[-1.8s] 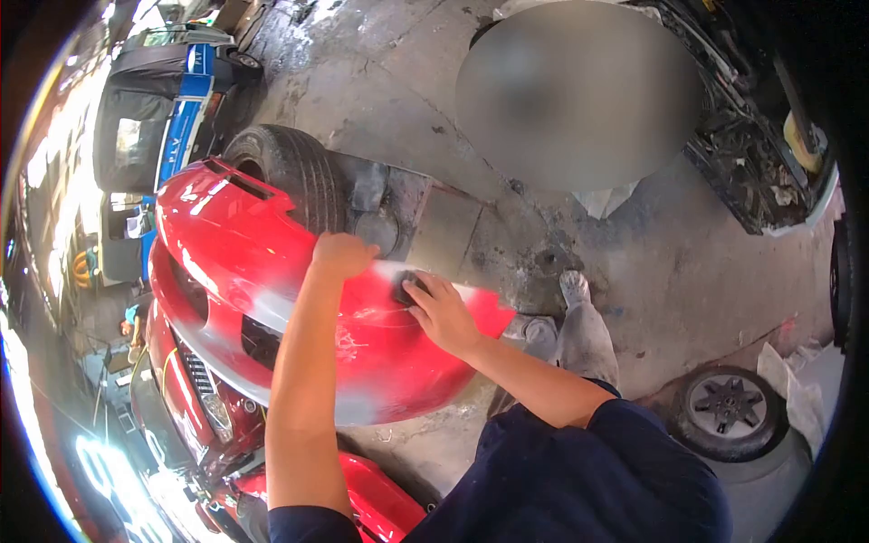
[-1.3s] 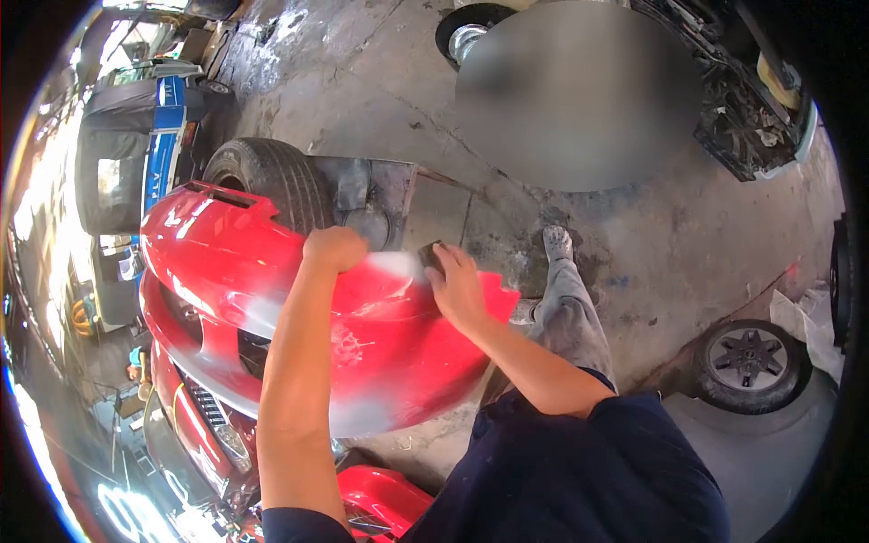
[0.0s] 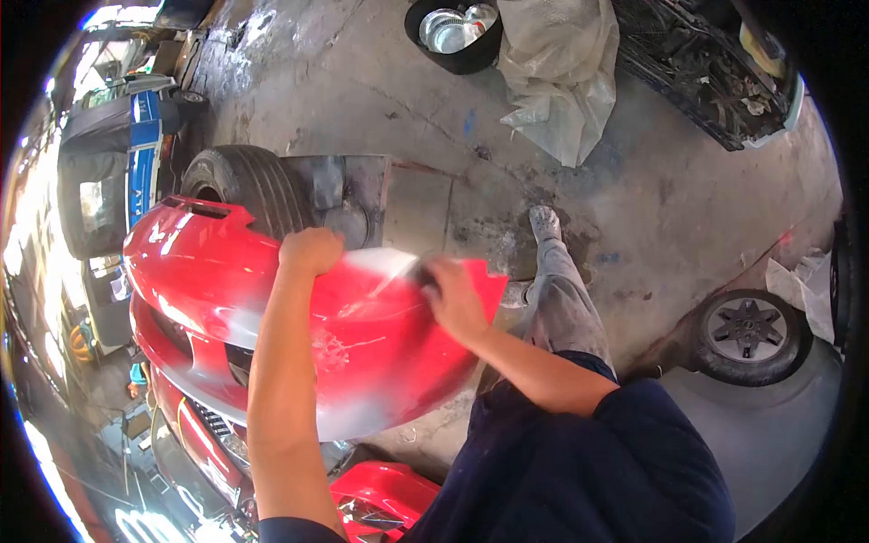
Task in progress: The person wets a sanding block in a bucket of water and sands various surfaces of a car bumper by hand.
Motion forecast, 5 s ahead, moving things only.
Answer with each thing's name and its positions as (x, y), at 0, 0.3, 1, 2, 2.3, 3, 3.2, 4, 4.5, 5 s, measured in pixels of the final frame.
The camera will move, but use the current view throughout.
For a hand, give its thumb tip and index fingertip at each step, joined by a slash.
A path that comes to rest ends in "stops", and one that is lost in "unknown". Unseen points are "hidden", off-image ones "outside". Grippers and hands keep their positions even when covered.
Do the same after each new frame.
black sanding block: (421, 276) (411, 283) (447, 274) (417, 225) (424, 260) (398, 254) (348, 248) (320, 262) (410, 294) (385, 407)
dark gray sandpaper sheet: (420, 274) (410, 282) (446, 273) (416, 223) (421, 259) (397, 254) (348, 249) (320, 263) (345, 280) (335, 384)
left hand: (338, 239)/(324, 247) (343, 238)/(324, 248) (343, 237)/(324, 245) (343, 232)/(326, 245) (319, 251)/(305, 242) (289, 320)/(271, 342) (289, 325)/(272, 343) (287, 318)/(272, 335) (378, 336)/(353, 330) (403, 436)/(376, 431)
right hand: (433, 286)/(434, 262) (421, 297)/(425, 273) (442, 286)/(449, 266) (420, 236)/(422, 216) (432, 271)/(428, 249) (410, 268)/(389, 256) (374, 263)/(353, 248) (342, 276)/(315, 260) (339, 281)/(335, 276) (335, 392)/(330, 367)

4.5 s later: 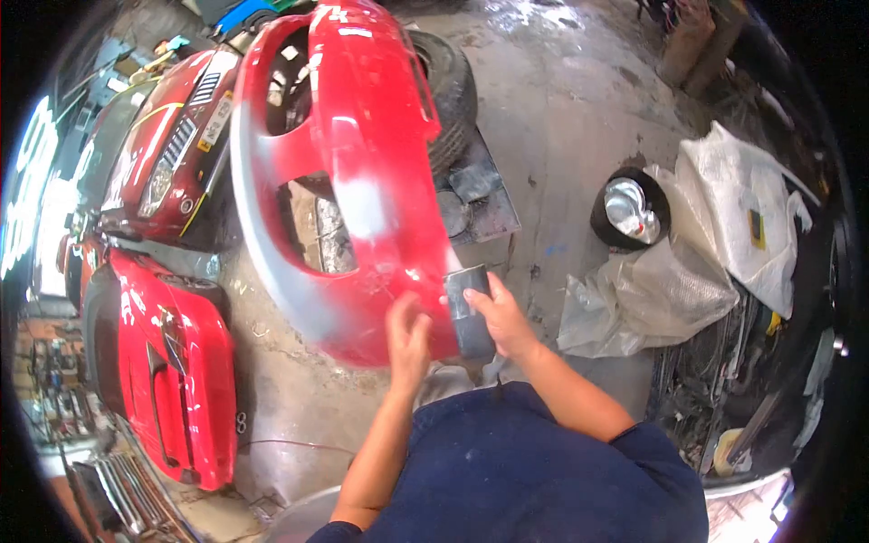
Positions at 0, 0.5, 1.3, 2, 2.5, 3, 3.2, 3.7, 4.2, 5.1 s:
black sanding block: (474, 334) (349, 340) (265, 305) hidden hidden hidden hidden hidden hidden hidden
dark gray sandpaper sheet: (466, 291) (367, 308) (448, 370) (443, 308) (451, 296) (446, 296) (458, 310) (461, 320) (460, 325) (455, 316)
left hand: (423, 320)/(412, 296) (342, 370)/(325, 345) (242, 307)/(235, 301) (384, 263)/(372, 249) (382, 263)/(359, 247) (380, 257)/(367, 244) (374, 253)/(361, 239) stops
right hand: (467, 291)/(461, 278) (366, 314)/(378, 297) (446, 380)/(446, 373) (423, 318)/(455, 303) (427, 309)/(453, 292) (429, 315)/(456, 298) (441, 318)/(464, 315) (447, 319)/(465, 322) (446, 325)/(465, 326) (437, 323)/(461, 315)

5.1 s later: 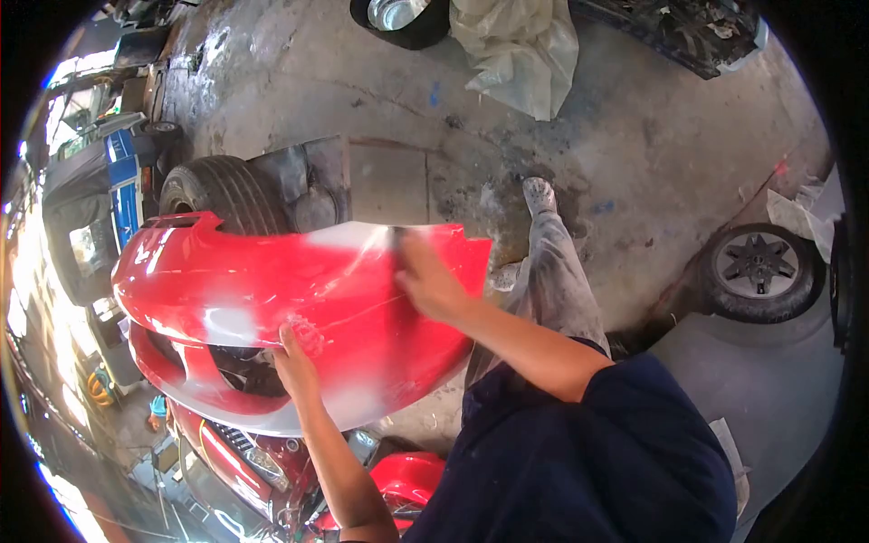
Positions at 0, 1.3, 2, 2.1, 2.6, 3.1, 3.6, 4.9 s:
dark gray sandpaper sheet: (401, 246) (291, 255) (269, 247) (284, 241) (348, 225) (354, 215) (374, 218) (253, 251)
left hand: (281, 325)/(279, 330) (282, 326)/(285, 334) (283, 337)/(290, 349) (284, 339)/(291, 351) (289, 345)/(295, 354) (286, 351)/(296, 367) (284, 356)/(299, 374) (285, 351)/(299, 365)
right hand: (398, 274)/(404, 237) (314, 285)/(296, 247) (295, 272)/(278, 238) (313, 260)/(296, 230) (364, 250)/(349, 221) (369, 228)/(362, 216) (394, 227)/(380, 218) (287, 270)/(266, 241)

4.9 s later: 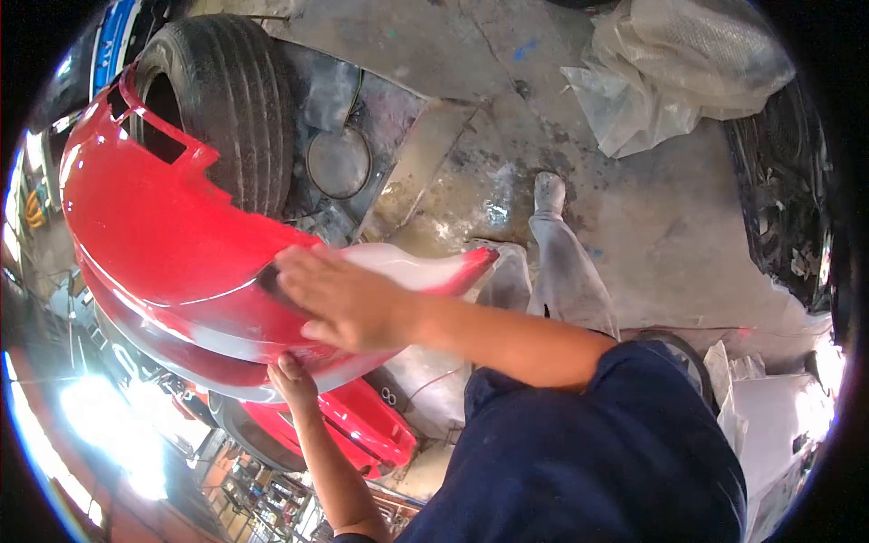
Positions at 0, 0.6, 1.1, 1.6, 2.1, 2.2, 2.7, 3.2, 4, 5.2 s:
dark gray sandpaper sheet: (273, 281) (321, 276) (340, 290) (374, 308) (394, 295) (357, 296) (298, 291) (314, 305) (431, 286) (406, 295)
left hand: (278, 353)/(281, 348) (276, 341)/(273, 330) (277, 339)/(267, 324) (279, 343)/(269, 325) (277, 340)/(267, 322) (278, 341)/(269, 320) (277, 339)/(267, 322) (277, 339)/(272, 327) (275, 341)/(262, 319) (283, 342)/(272, 329)
right hand: (317, 326)/(292, 270) (330, 322)/(329, 264) (349, 330)/(355, 279) (381, 345)/(387, 303) (390, 329)/(396, 283) (363, 330)/(365, 283) (317, 330)/(311, 278) (331, 334)/(324, 290) (426, 308)/(448, 278) (396, 330)/(415, 290)

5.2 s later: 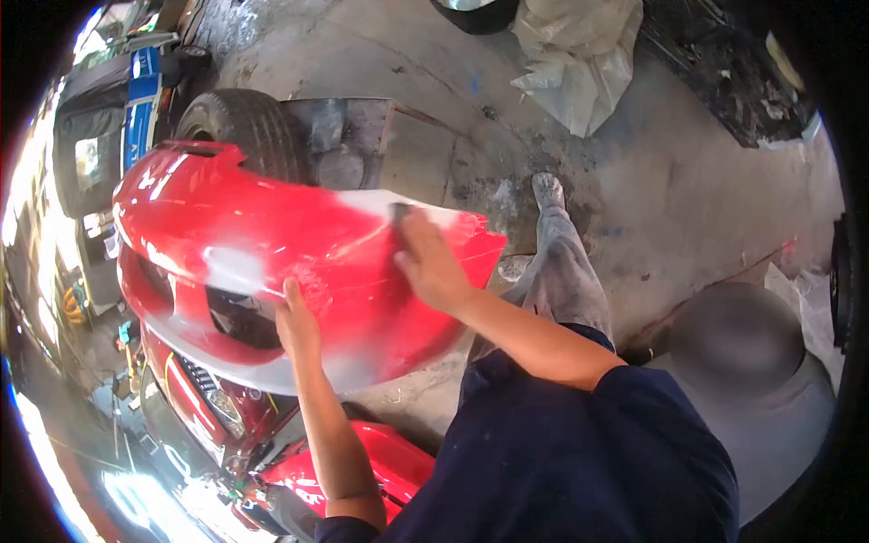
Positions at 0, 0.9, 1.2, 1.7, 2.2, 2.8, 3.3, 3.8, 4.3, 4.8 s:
dark gray sandpaper sheet: (402, 220) (688, 176) (710, 119) (681, 95) (664, 74) (534, 37) (413, 140) (351, 186) (385, 184) (294, 240)
left hand: (290, 275)/(287, 294) (449, 250)/(403, 221) (392, 208)/(348, 184) (425, 212)/(385, 191) (394, 199)/(377, 197) (495, 85)/(465, 97) (445, 161)/(423, 142) (276, 263)/(249, 294) (285, 259)/(251, 296) (285, 271)/(232, 292)
right hand: (400, 257)/(410, 218) (684, 178)/(687, 173) (704, 119)/(709, 129) (675, 95)/(680, 100) (662, 77)/(669, 84) (545, 31)/(526, 35) (377, 124)/(380, 149) (359, 187)/(349, 182) (396, 188)/(377, 185) (295, 240)/(294, 249)

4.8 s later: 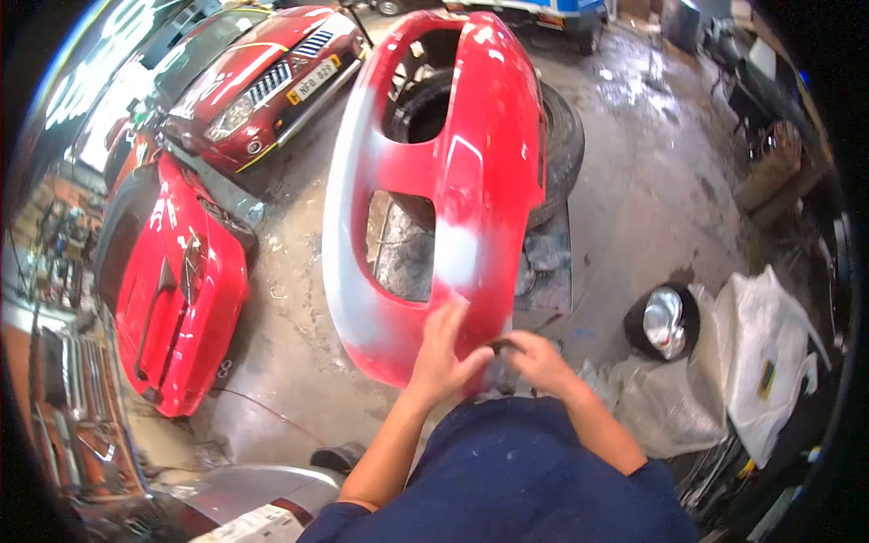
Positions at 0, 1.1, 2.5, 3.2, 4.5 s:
dark gray sandpaper sheet: (502, 346) (390, 131) (383, 169) (389, 119) (390, 120)
left hand: (487, 352)/(462, 300) (413, 143)/(386, 124) (410, 180)/(381, 164) (409, 131)/(389, 117) (400, 133)/(393, 119)
right hand: (505, 351)/(494, 341) (431, 140)/(444, 133) (432, 140)/(442, 136) (435, 135)/(442, 133) (444, 132)/(442, 133)

